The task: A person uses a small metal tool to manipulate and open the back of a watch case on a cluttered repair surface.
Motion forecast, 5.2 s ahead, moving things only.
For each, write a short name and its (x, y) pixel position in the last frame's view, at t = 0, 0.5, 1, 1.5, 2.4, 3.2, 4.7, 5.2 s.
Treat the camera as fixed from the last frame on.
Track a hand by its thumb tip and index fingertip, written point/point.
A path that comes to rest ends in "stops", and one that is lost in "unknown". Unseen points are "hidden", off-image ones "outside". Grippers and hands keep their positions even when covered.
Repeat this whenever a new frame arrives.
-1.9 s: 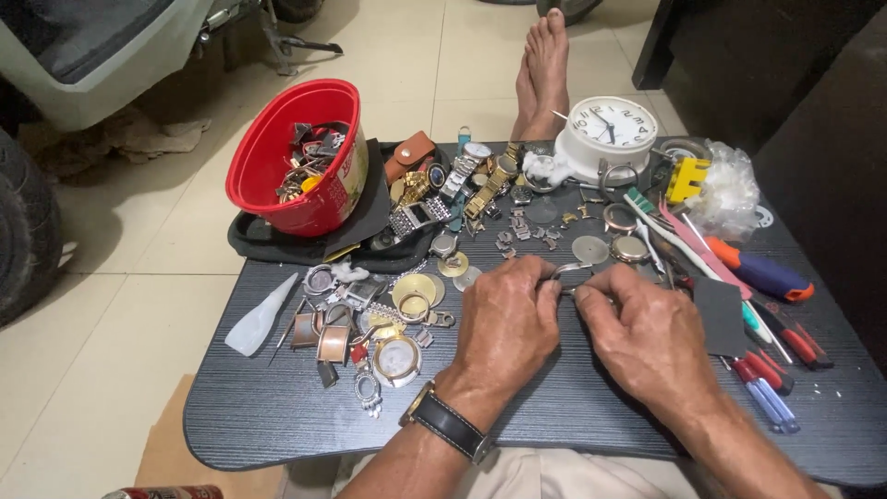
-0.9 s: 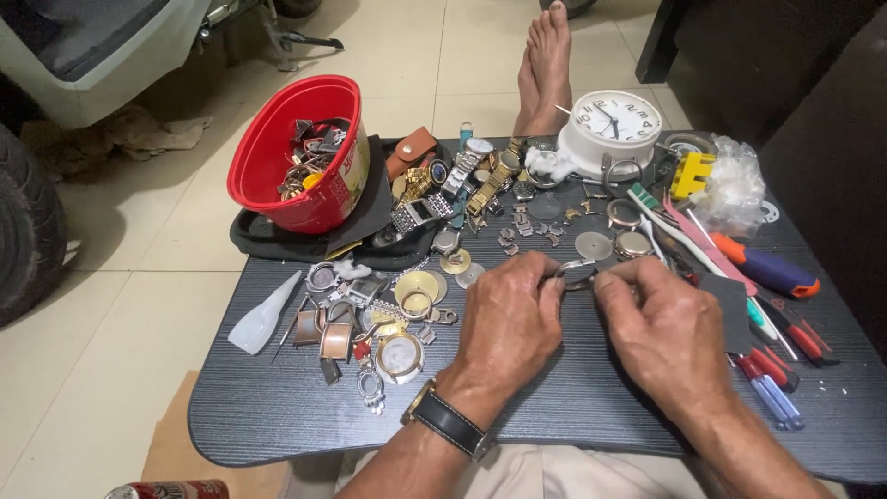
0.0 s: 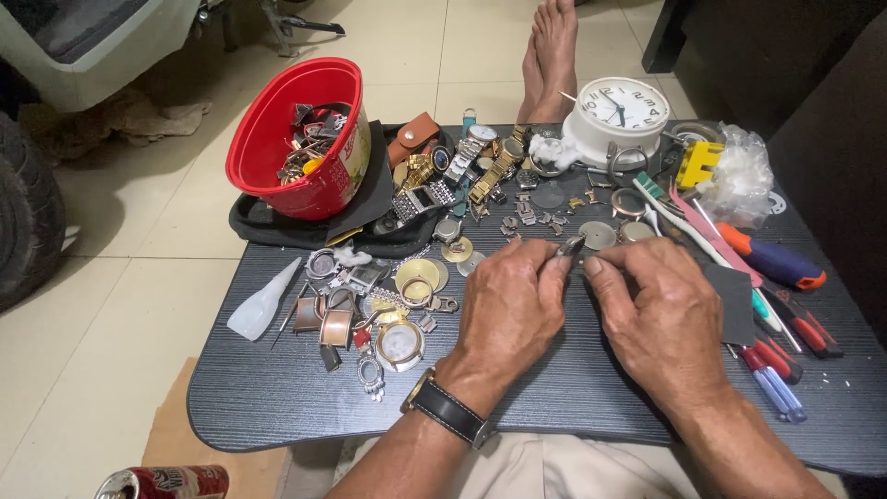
right hand: (595, 268)/(602, 268) (592, 269)/(591, 267) (598, 273)/(595, 276) (596, 272)/(594, 274) (585, 276)/(585, 278) (594, 278)/(590, 283) (586, 288)/(592, 300) (593, 280)/(597, 286)

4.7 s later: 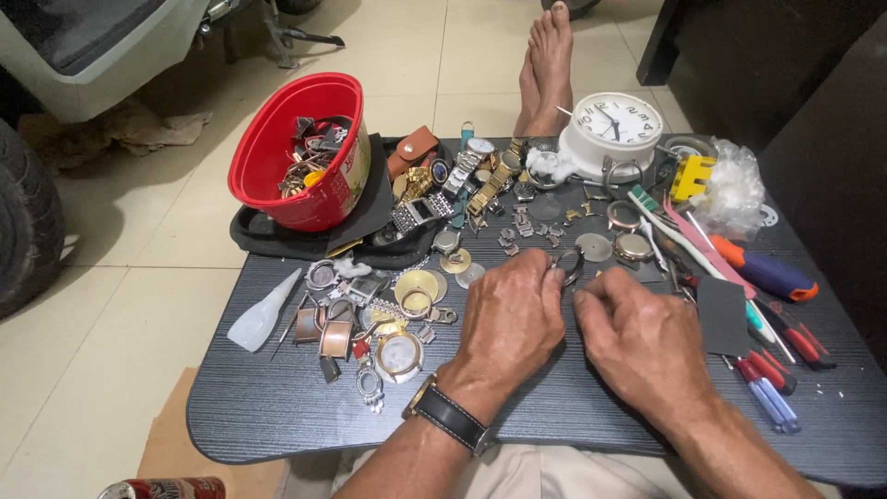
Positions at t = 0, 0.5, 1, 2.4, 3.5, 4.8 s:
left hand: (551, 277)/(541, 291) (554, 263)/(542, 286) (555, 263)/(549, 284) (558, 263)/(544, 290) (557, 260)/(550, 287) (564, 263)/(552, 288)

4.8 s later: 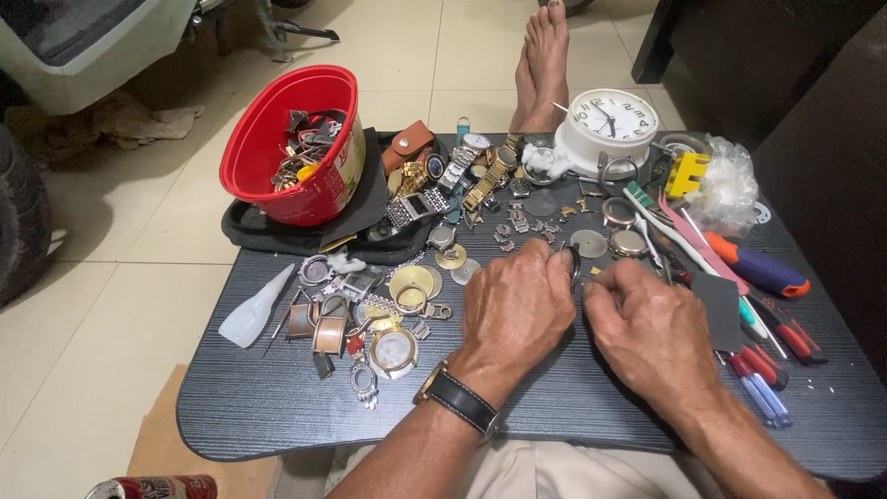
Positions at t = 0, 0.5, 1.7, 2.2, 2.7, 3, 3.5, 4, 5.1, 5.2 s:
left hand: (560, 258)/(548, 284) (558, 259)/(543, 287) (558, 255)/(544, 287) (548, 266)/(551, 258) (550, 268)/(548, 266) (552, 270)/(549, 272) (555, 270)/(550, 272) (555, 270)/(551, 271) (543, 265)/(550, 266) (539, 265)/(548, 262)
right hand: (596, 293)/(593, 299) (594, 302)/(599, 313) (606, 282)/(610, 293) (599, 283)/(606, 297) (604, 285)/(605, 272) (606, 272)/(608, 284) (606, 274)/(608, 284) (603, 279)/(605, 292) (588, 287)/(586, 287) (588, 278)/(591, 277)

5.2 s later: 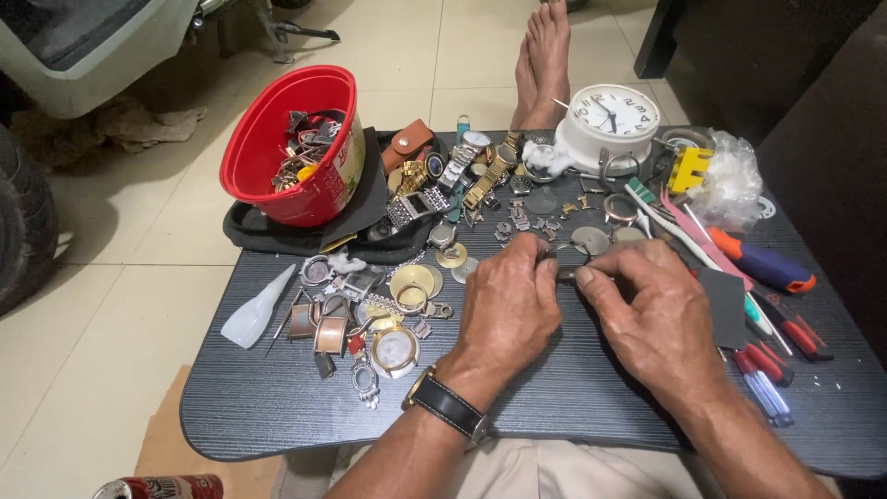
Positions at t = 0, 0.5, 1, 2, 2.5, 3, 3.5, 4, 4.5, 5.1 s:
left hand: (538, 263)/(548, 260) (559, 261)/(562, 259) (557, 269)/(555, 278) (555, 271)/(559, 273) (556, 270)/(557, 274) (557, 271)/(557, 277) (556, 269)/(555, 276) (556, 270)/(553, 280) (557, 270)/(557, 270) (556, 271)/(559, 269)
right hand: (588, 276)/(591, 274) (590, 267)/(593, 268) (610, 277)/(614, 287) (604, 286)/(608, 298) (599, 288)/(606, 305) (594, 292)/(599, 307) stops

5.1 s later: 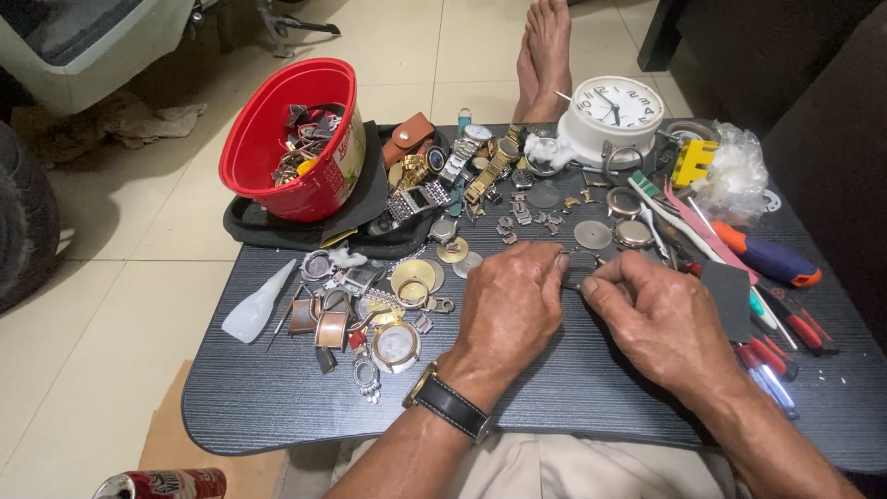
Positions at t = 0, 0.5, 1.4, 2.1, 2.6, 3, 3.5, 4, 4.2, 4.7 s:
round metal watch case: (577, 270) (573, 268) (578, 265) (578, 254) (577, 252) (577, 254) (576, 255) stops
left hand: (557, 266)/(559, 264) (556, 265)/(550, 276) (564, 260)/(564, 265) (564, 252)/(551, 272) stops
right hand: (592, 292)/(595, 301) (587, 290)/(592, 301) (596, 285)/(589, 263) (591, 262)/(593, 268) (593, 261)/(594, 268) (581, 269)/(583, 271) (590, 277)/(591, 281) (593, 283)/(594, 282) (586, 287)/(590, 291) (593, 281)/(594, 281)

